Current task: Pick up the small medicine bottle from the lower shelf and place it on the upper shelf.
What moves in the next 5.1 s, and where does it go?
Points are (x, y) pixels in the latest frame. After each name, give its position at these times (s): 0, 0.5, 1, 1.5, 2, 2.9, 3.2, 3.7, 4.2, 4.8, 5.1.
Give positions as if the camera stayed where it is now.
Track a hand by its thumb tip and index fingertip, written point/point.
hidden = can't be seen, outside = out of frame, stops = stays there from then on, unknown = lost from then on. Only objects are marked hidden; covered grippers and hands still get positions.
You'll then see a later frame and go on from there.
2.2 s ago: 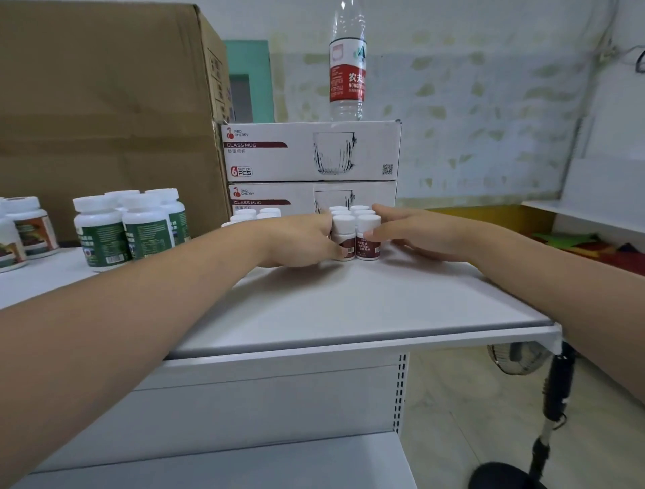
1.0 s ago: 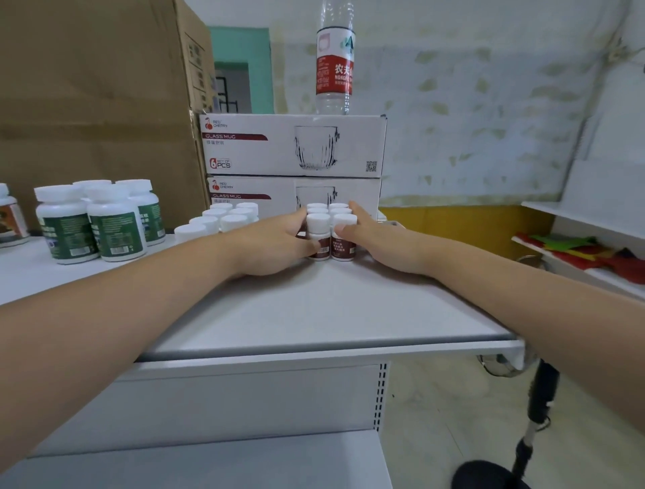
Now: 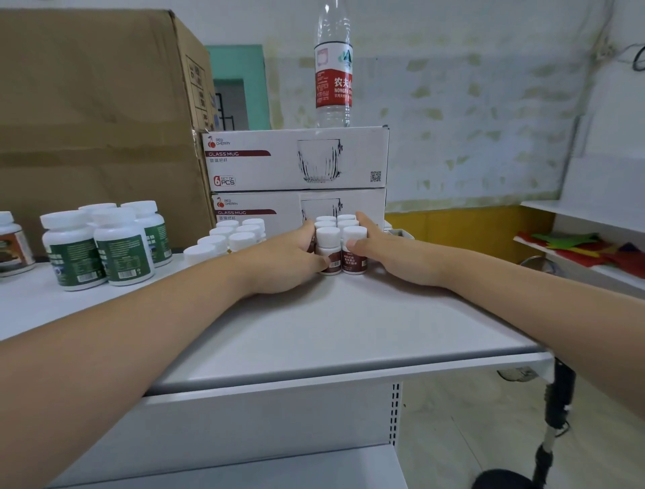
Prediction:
bunch of small yellow-label bottles: (227, 237) (227, 237) (227, 237) (227, 237) (227, 237) (227, 237) (227, 237) (220, 254) (224, 255) stops
left hand: (331, 262)/(336, 230) (334, 262)/(339, 228) (336, 268)/(339, 229) (342, 269)/(342, 225) (342, 268)/(349, 227) (238, 237)/(248, 170) (217, 294)/(231, 224) (234, 287)/(228, 239) (230, 287)/(243, 232) (224, 294)/(241, 224) (227, 295)/(241, 222)
right hand: (351, 235)/(349, 217) (346, 242)/(346, 204) (348, 240)/(346, 205) (349, 241)/(343, 210) (349, 240)/(350, 210) (267, 149)/(263, 152) (219, 213)/(246, 194) (215, 220)/(251, 202) (210, 206)/(250, 213) (206, 197)/(237, 224) (213, 207)/(248, 224)

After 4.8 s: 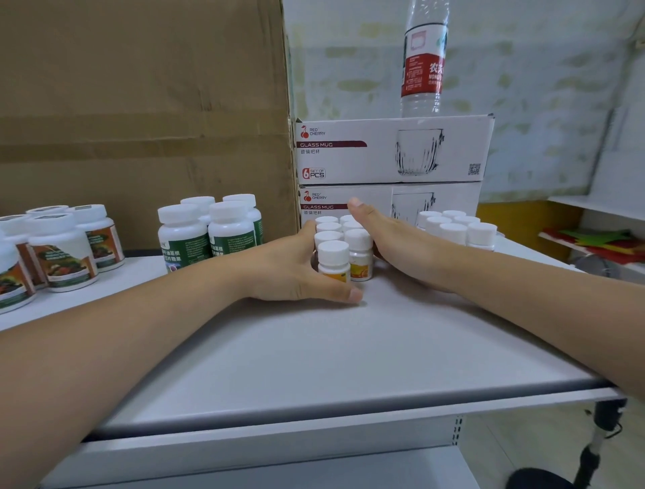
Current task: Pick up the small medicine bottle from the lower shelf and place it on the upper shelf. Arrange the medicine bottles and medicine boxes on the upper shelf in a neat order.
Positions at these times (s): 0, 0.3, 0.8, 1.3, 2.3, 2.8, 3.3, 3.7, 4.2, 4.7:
left hand: (363, 296)/(349, 219) (367, 297)/(348, 218) (361, 296)/(352, 224) (361, 297)/(349, 226) (306, 281)/(276, 187) (189, 247)/(172, 187) (208, 275)/(213, 214) (209, 263)/(204, 208) (200, 271)/(212, 211) (232, 247)/(222, 123)
right hand: (341, 191)/(334, 219) (347, 202)/(343, 219) (348, 205)/(330, 227) (338, 207)/(340, 226) (350, 121)/(346, 144) (204, 147)/(246, 164) (214, 188)/(243, 183) (203, 189)/(231, 183) (210, 185)/(241, 183) (308, 116)/(311, 123)

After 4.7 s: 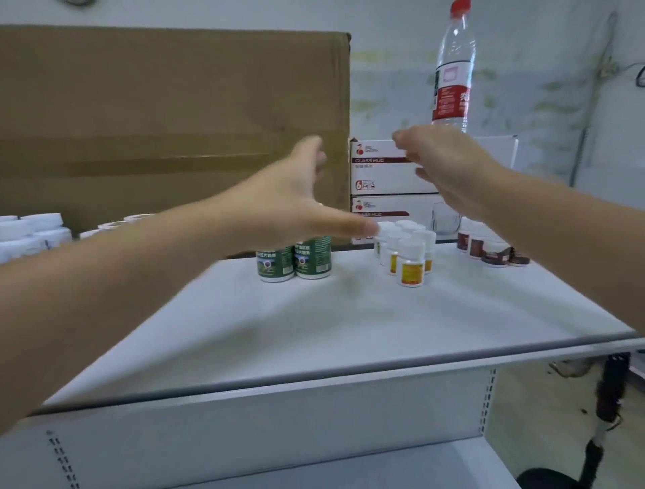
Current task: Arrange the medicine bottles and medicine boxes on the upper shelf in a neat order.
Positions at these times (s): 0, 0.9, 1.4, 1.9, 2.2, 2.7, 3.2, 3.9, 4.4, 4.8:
bunch of orange-label bottles: (116, 225) (116, 225) (116, 225) (116, 225) (116, 225) (116, 225) (135, 258) (140, 257) stops
left hand: (385, 235)/(332, 143) (449, 276)/(444, 248) (450, 281)/(443, 245) (435, 267)/(411, 236) (247, 236)/(221, 171) (119, 267)/(96, 207) (129, 291)/(157, 227) (128, 290)/(151, 231) (123, 291)/(146, 233) (128, 294)/(153, 229)
right hand: (393, 138)/(388, 143) (408, 209)/(389, 234) (410, 209)/(391, 236) (423, 166)/(410, 178) (300, 120)/(294, 134) (107, 208)/(183, 186) (139, 236)/(173, 220) (141, 239)/(162, 220) (152, 238)/(168, 217) (150, 239)/(171, 214)

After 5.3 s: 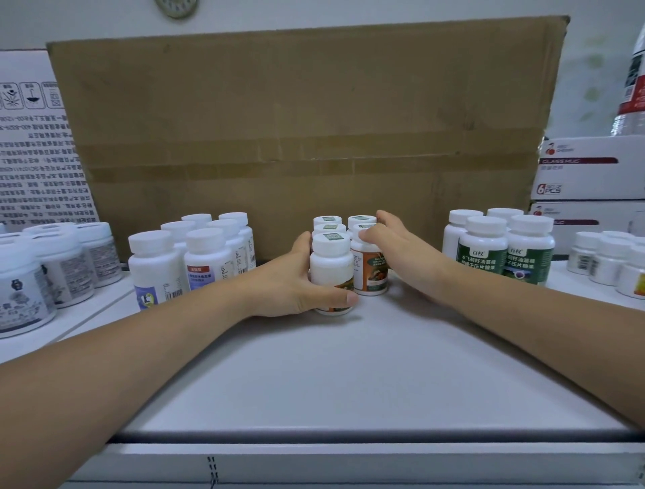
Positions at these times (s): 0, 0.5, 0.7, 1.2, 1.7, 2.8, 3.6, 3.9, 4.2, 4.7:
bunch of orange-label bottles: (347, 261) (358, 249) stops
bunch of blue-label bottles: (192, 256) (192, 256) (192, 256) (192, 256) (209, 266) (194, 267) (196, 267) (193, 266) stops
left hand: (355, 298)/(333, 234) (308, 270)/(276, 181) (218, 246)/(207, 160) (188, 274)/(182, 216) (188, 288)/(216, 246) (172, 293)/(201, 228) (178, 300)/(197, 229) (181, 298)/(208, 234) (186, 296)/(212, 247) (169, 299)/(196, 228)
right hand: (360, 230)/(367, 211) (351, 148)/(350, 141) (262, 117)/(265, 125) (197, 197)/(230, 213) (206, 214)/(202, 240) (163, 212)/(215, 211) (167, 255)/(216, 216) (155, 257)/(200, 223) (162, 259)/(204, 219) (160, 237)/(239, 200)

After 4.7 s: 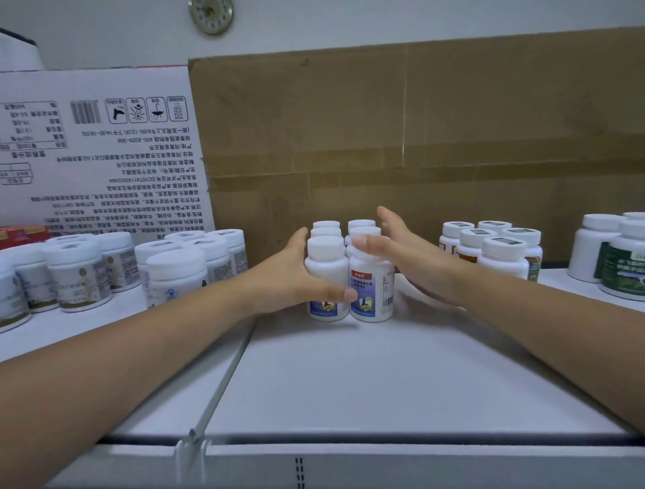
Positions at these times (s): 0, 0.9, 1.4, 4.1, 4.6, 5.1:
bunch of blue-label bottles: (350, 272) (406, 251) stops
bunch of white jars with gray labels: (190, 264) (190, 264) (190, 283) (216, 282) (206, 282) (211, 268)
left hand: (359, 304)/(343, 234) (125, 275)/(163, 195) (147, 304)/(174, 224) (184, 297)/(181, 225) (172, 299)/(188, 229) (108, 279)/(153, 201)
right hand: (344, 243)/(375, 207) (139, 209)/(210, 187) (128, 294)/(214, 217) unknown

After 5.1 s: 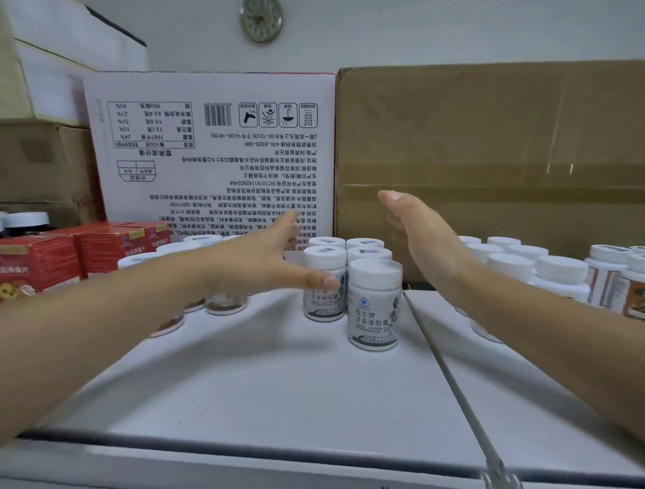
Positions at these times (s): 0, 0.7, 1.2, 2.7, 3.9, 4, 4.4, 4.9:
bunch of white jars with gold labels: (186, 277) (186, 277) (185, 281) (208, 284) (181, 266) stops
bunch of red medicine boxes: (76, 254) (76, 254) (76, 254) (76, 254) (72, 274) (77, 275) stops
left hand: (339, 288)/(307, 207) (158, 280)/(178, 205) (165, 308)/(202, 244) (169, 309)/(197, 245) (3, 287)/(67, 232) (9, 287)/(73, 232) (40, 292)/(80, 244) (30, 303)/(76, 244)
right hand: (383, 192)/(369, 188) (207, 206)/(259, 198) (201, 233)/(251, 221) (255, 245)/(272, 242) (89, 209)/(125, 225) (89, 212)/(123, 226) (97, 224)/(112, 230) (96, 226)/(127, 222)

